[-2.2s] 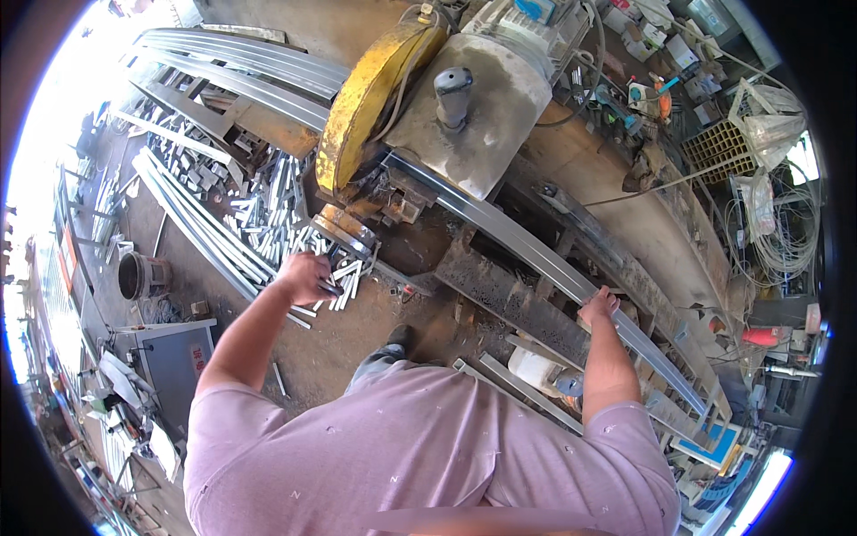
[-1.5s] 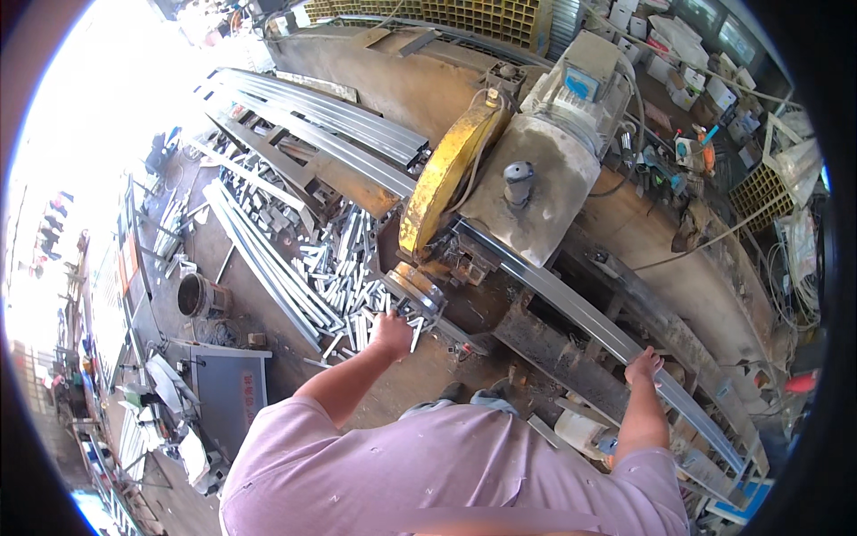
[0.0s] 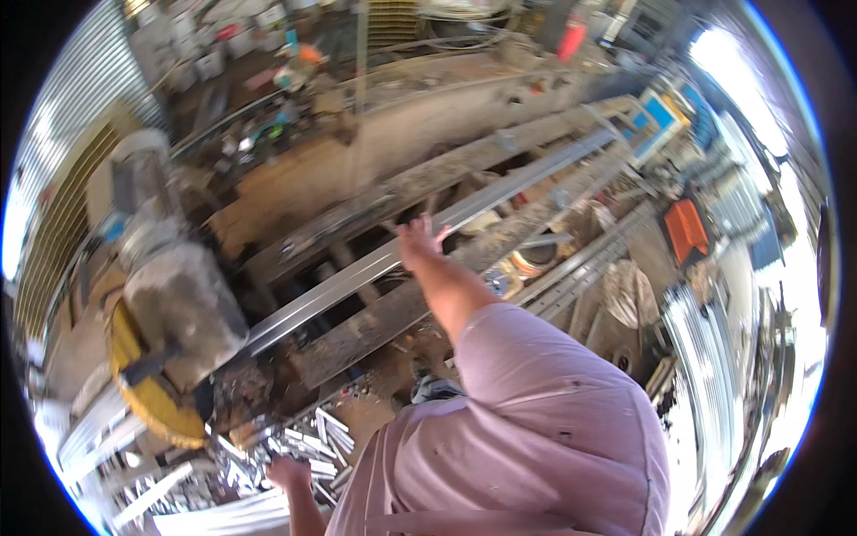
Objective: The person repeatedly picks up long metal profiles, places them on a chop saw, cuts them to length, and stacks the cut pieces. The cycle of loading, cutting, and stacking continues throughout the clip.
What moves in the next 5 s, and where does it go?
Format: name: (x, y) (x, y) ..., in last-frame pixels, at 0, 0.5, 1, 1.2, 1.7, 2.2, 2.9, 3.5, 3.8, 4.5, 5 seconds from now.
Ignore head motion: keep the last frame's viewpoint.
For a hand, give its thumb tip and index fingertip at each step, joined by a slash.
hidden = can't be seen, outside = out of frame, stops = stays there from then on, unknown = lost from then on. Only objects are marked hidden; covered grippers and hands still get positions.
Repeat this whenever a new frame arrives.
long silver metal profile: (418, 245) (415, 238) (406, 242) (404, 242) (388, 248) (383, 248) (382, 248) (378, 251) stops
right hand: (411, 251)/(404, 226) (417, 258)/(404, 224) (412, 247)/(405, 232) (411, 244)/(404, 230) (407, 237)/(404, 226) (409, 234)/(405, 225) stops

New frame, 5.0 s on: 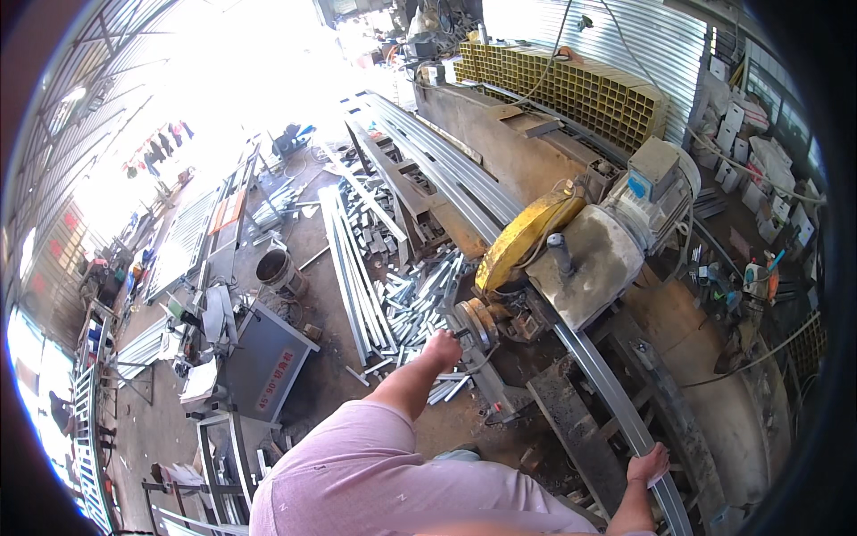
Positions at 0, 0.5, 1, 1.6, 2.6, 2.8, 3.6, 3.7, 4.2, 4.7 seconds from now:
long silver metal profile: (632, 425) (633, 426) (633, 425) (634, 425) (635, 428) (635, 428) (640, 429) (639, 431) (658, 470) (658, 470)
right hand: (648, 451)/(655, 447) (648, 450)/(655, 447) (647, 450)/(655, 446) (647, 450)/(656, 447) (648, 450)/(657, 445) (649, 451)/(658, 445) (650, 452)/(659, 446) (649, 455)/(660, 447) (602, 473)/(633, 467) outside

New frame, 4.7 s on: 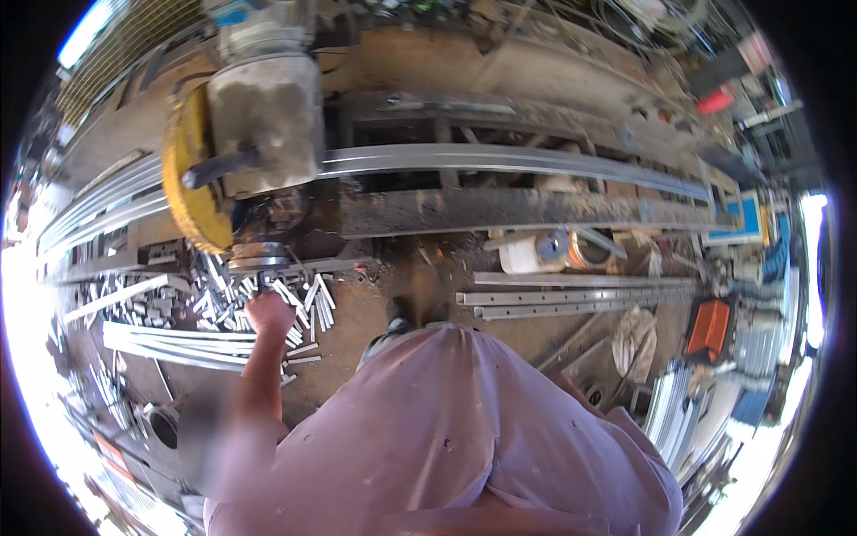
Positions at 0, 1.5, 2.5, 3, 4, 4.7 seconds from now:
long silver metal profile: (529, 159) (529, 159) (581, 165) (648, 172) (649, 443) (640, 454)
left hand: (289, 309)/(273, 305) (256, 300)/(242, 303) (383, 173)/(368, 142) (502, 161)/(498, 126) (684, 279)/(689, 278) (669, 354)/(675, 354)
right hand: (532, 373)/(534, 373) (578, 307)/(568, 308) (563, 154)/(547, 158) (689, 176)/(674, 173) (638, 460)/(639, 454) (649, 428)/(636, 437)

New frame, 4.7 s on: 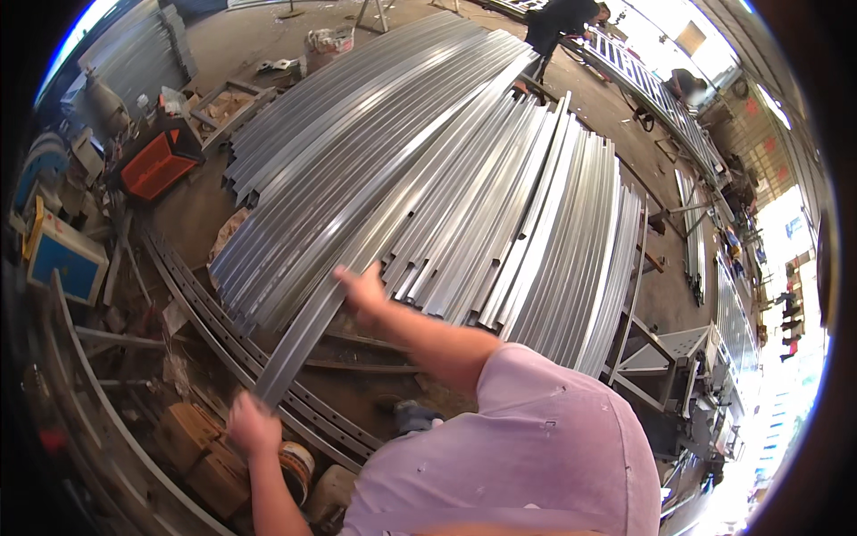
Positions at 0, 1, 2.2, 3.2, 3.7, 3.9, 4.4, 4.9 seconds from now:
long silver metal profile: (382, 230) (380, 195) hidden hidden hidden hidden hidden hidden
left hand: (265, 411)/(253, 402) (396, 530)/(378, 528) (546, 517)/(551, 518) outside outside outside outside outside
right hand: (338, 266)/(362, 254) (336, 232)/(354, 243) (429, 512)/(414, 509) outside outside outside outside outside

